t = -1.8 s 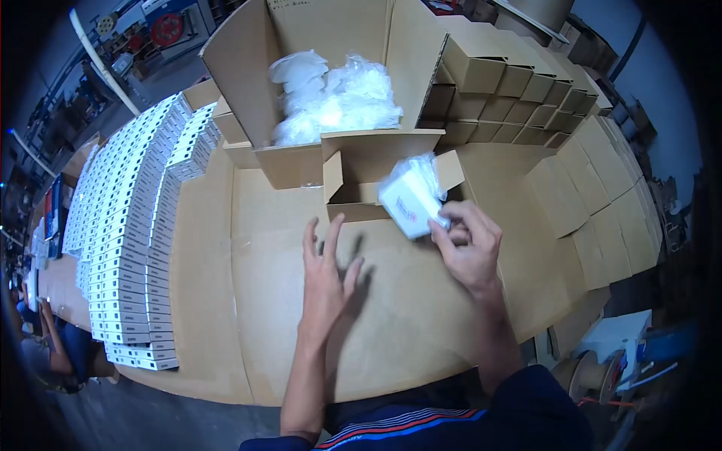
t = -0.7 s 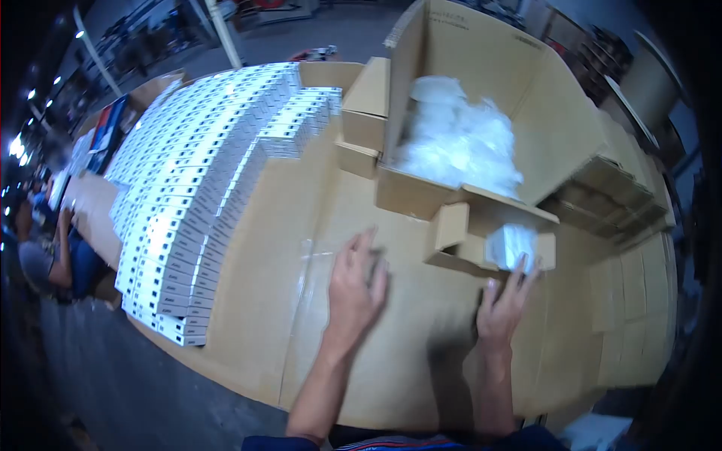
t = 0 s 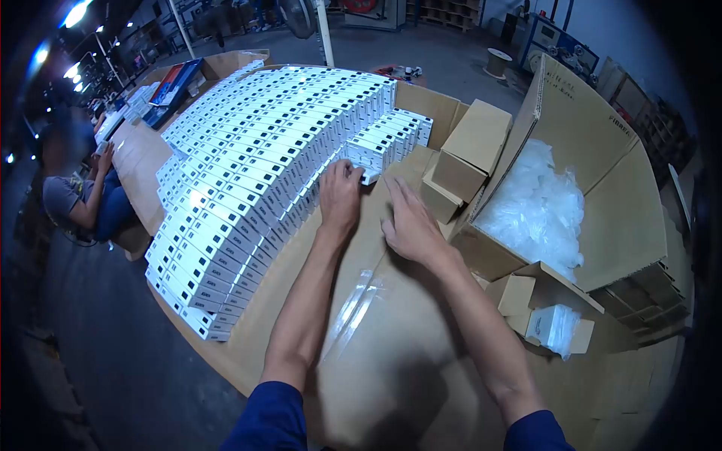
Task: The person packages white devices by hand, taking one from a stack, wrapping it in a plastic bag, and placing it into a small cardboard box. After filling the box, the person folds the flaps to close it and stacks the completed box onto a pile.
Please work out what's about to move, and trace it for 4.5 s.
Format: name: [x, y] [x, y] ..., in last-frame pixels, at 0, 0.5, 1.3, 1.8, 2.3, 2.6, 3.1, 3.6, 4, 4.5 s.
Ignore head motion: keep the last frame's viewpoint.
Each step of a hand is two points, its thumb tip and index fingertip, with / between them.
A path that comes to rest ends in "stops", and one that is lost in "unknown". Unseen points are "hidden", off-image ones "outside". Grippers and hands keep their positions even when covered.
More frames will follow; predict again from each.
white square device: [363, 174] [417, 234] [616, 180] [628, 251] [532, 414] [522, 423] [506, 411] [512, 411] [541, 429] [505, 426]
clear plastic bag: hidden hidden [557, 174] [597, 244] [511, 406] [489, 418] [482, 422] [469, 404] [469, 420] [461, 417]
left hand: [356, 181]/[360, 168] [409, 281]/[398, 270] [549, 166]/[546, 153] [596, 182]/[584, 190] [502, 404]/[505, 392] [460, 413]/[460, 399] [508, 401]/[498, 406] [473, 418]/[474, 398] [470, 427]/[474, 411] [468, 424]/[467, 399]
right hand: [386, 221]/[393, 176] [416, 247]/[404, 237] [596, 191]/[603, 170] [619, 266]/[608, 257] [506, 424]/[507, 414] [498, 433]/[493, 428] [482, 425]/[490, 420] [490, 426]/[499, 416] [534, 440]/[554, 437] [526, 440]/[510, 421]

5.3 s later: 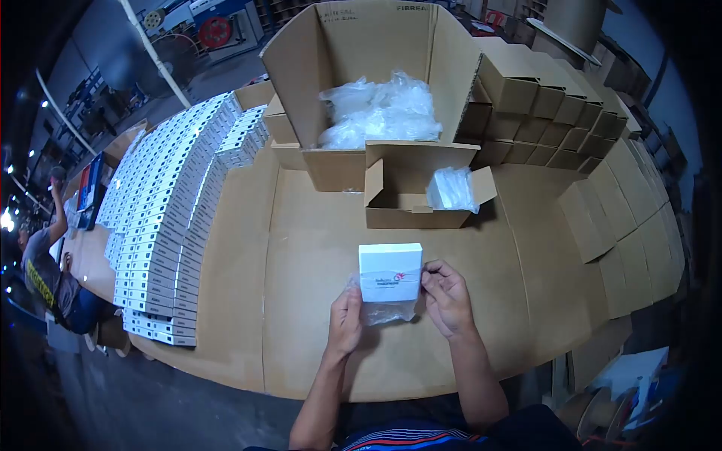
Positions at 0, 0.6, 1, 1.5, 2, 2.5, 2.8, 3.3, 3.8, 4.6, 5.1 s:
white square device: [390, 273] [393, 290] [390, 287] [389, 285] [390, 298] [400, 303] [411, 292] [441, 180] [432, 192] stops
clear plastic bag: [388, 295] [393, 287] [390, 287] [390, 280] [389, 295] [400, 305] [411, 293] [438, 178] [432, 192] stops
left hand: [354, 289]/[370, 276] [359, 282]/[371, 263] [367, 279]/[380, 277] [364, 271]/[378, 275] [365, 278]/[369, 262] [392, 316]/[392, 296] [408, 304]/[405, 277] [388, 232]/[374, 203] [390, 239]/[377, 202] [157, 332]/[131, 314] [155, 345]/[141, 332]
right hand: [424, 276]/[422, 269] [424, 260]/[423, 257] [408, 278]/[403, 263] [413, 290]/[406, 286] [400, 308]/[398, 287] [415, 314]/[410, 291] [438, 303]/[437, 293] [443, 197]/[449, 183] [443, 213]/[444, 198] [179, 318]/[145, 298] [175, 304]/[142, 294]

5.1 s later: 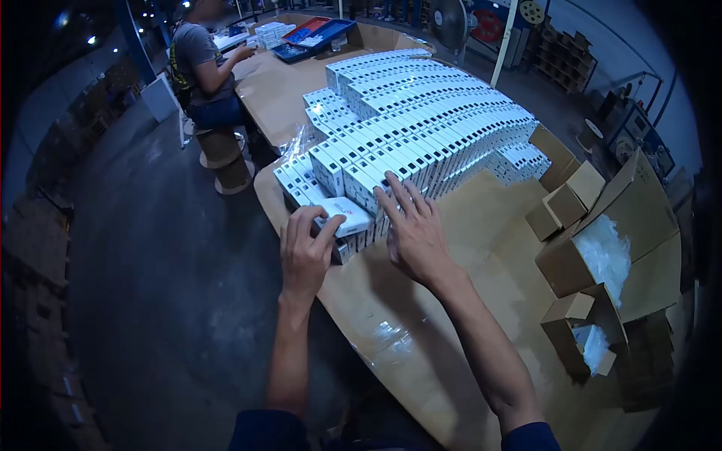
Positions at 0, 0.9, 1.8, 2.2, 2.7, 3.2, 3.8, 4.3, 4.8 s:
white square device: [344, 215] [602, 303] [654, 249] [646, 253] [649, 256] [587, 360] [563, 387] [561, 390] [546, 397]
clear plastic bag: hidden hidden [637, 256] [629, 241] [638, 254] [589, 332] [530, 382] [540, 393] [529, 393]
left hand: [328, 237]/[338, 216] [571, 301]/[580, 287] [643, 242]/[639, 233] [644, 209]/[638, 205] [658, 216]/[651, 210] [590, 324]/[584, 335] [507, 353]/[503, 360] [539, 382]/[554, 381] [555, 356]/[547, 357]
right hand: [398, 232]/[379, 190] [591, 318]/[589, 310] [642, 259]/[645, 253] [638, 248]/[636, 251] [637, 255]/[636, 255] [572, 365]/[570, 360] [544, 396]/[540, 395] [539, 399]/[545, 396] [525, 408]/[530, 404]

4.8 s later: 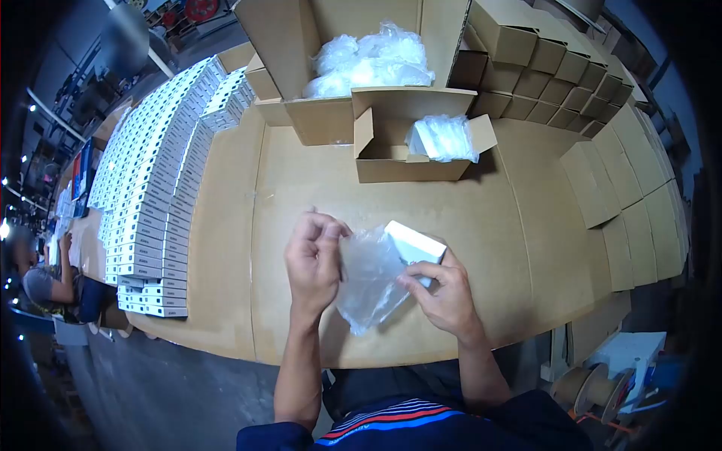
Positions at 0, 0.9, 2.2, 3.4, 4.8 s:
white square device: [414, 251] [387, 207] [362, 243] [384, 271] [379, 273]
clear plastic bag: [369, 276] [382, 273] [368, 264] [381, 267] [379, 278]
left hand: [332, 224]/[335, 230] [389, 285]/[369, 257] [329, 259]/[349, 243] [350, 253]/[368, 259] [375, 280]/[373, 266]
right hand: [401, 283]/[405, 273] [408, 231]/[443, 201] [393, 254]/[397, 246] [403, 262]/[399, 249] [398, 280]/[388, 260]

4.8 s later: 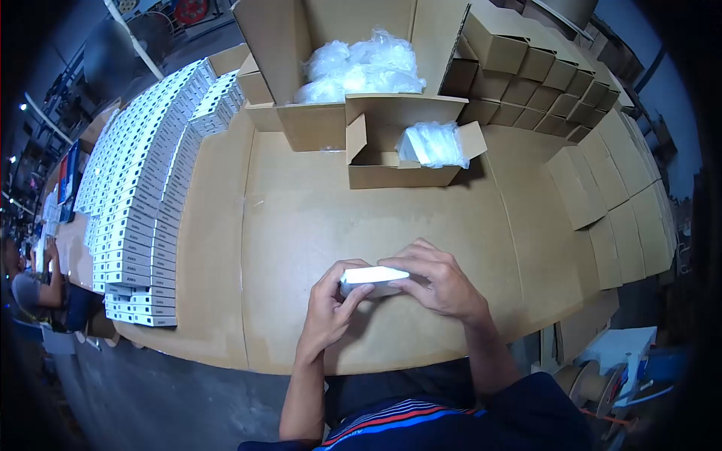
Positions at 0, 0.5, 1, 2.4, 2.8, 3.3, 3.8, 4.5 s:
white square device: [375, 278] [445, 157] [410, 134] [406, 147] stops
clear plastic bag: [375, 283] [441, 154] [407, 132] [406, 147] stops
white square device: hidden hidden hidden [110, 294] [115, 297] [125, 316] [271, 187] [425, 5]
left hand: [371, 286]/[368, 272] [399, 219]/[388, 175] [398, 196]/[398, 173] [134, 309]/[106, 297] [129, 306]/[110, 287] [143, 338]/[127, 328] [272, 240]/[250, 221] [375, 73]/[379, 68]
right hand: [394, 284]/[384, 265] [459, 178]/[470, 165] [413, 147]/[422, 144] [175, 284]/[142, 268] [146, 266]/[118, 262] [146, 274]/[109, 246] [283, 195]/[267, 193] [420, 27]/[406, 8]

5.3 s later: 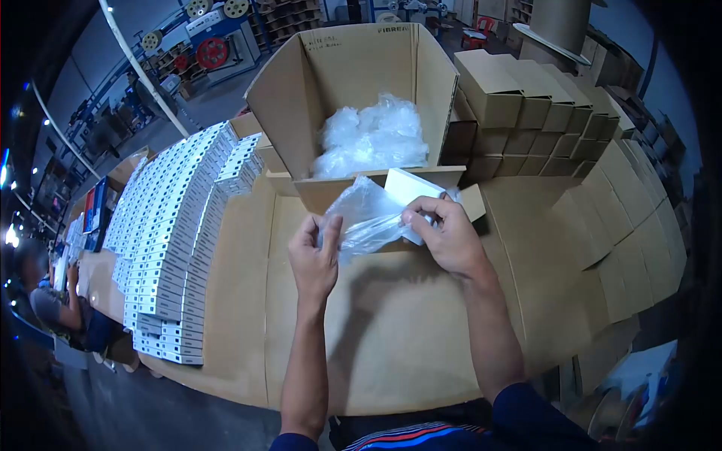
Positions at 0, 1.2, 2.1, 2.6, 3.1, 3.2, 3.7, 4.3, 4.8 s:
white square device: [413, 197] [405, 299] [406, 307] [414, 308] [418, 305] [436, 290] [376, 286] [372, 308] [375, 316]
clear plastic bag: [367, 219] [369, 321] [371, 331] [372, 322] [371, 308] [372, 311] [373, 321] [374, 327] [376, 313]
left hand: [337, 215]/[334, 236] [361, 321]/[345, 306] [359, 305]/[348, 289] [328, 295]/[317, 268] [382, 328]/[359, 295] [381, 329]/[356, 299] [380, 331]/[361, 306] [348, 319]/[362, 305] [343, 319]/[356, 304]
right hand: [404, 216]/[405, 221] [392, 323]/[396, 320] [395, 330]/[401, 327] [402, 330]/[405, 328] [415, 317]/[408, 313] [443, 298]/[435, 285] [398, 282]/[417, 266] [379, 283]/[384, 270] [407, 302]/[405, 297]

